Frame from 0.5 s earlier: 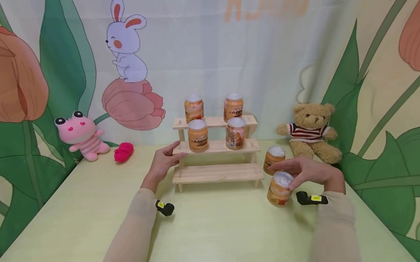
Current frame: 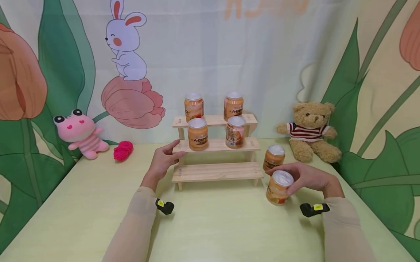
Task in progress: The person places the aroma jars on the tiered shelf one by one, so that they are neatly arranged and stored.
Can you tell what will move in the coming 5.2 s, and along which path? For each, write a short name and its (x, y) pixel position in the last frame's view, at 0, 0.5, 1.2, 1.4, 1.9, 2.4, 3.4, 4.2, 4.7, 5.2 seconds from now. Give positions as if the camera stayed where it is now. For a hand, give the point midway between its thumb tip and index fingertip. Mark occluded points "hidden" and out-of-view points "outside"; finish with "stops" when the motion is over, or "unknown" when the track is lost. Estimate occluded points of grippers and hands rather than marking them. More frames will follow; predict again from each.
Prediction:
orange can with white top: (280, 187) (280, 185) (249, 164) (235, 164) (211, 162) (205, 163) stops
right hand: (272, 177) (275, 175) (247, 158) (232, 157) (209, 155) (202, 155) (200, 154) (204, 153) (232, 137) (262, 132)

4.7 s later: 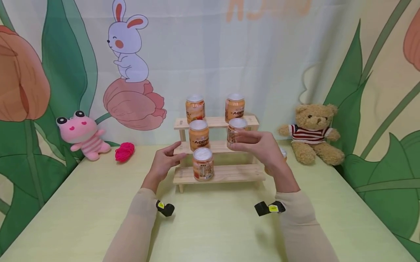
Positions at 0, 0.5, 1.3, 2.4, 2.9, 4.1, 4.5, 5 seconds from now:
orange can with white top: (276, 161) (276, 161) (276, 161) (275, 160) (280, 152) (246, 162) (237, 163) (234, 163)
right hand: (233, 138) (264, 134) (271, 147) (269, 149) (273, 141) (241, 154) (233, 156) (230, 156)

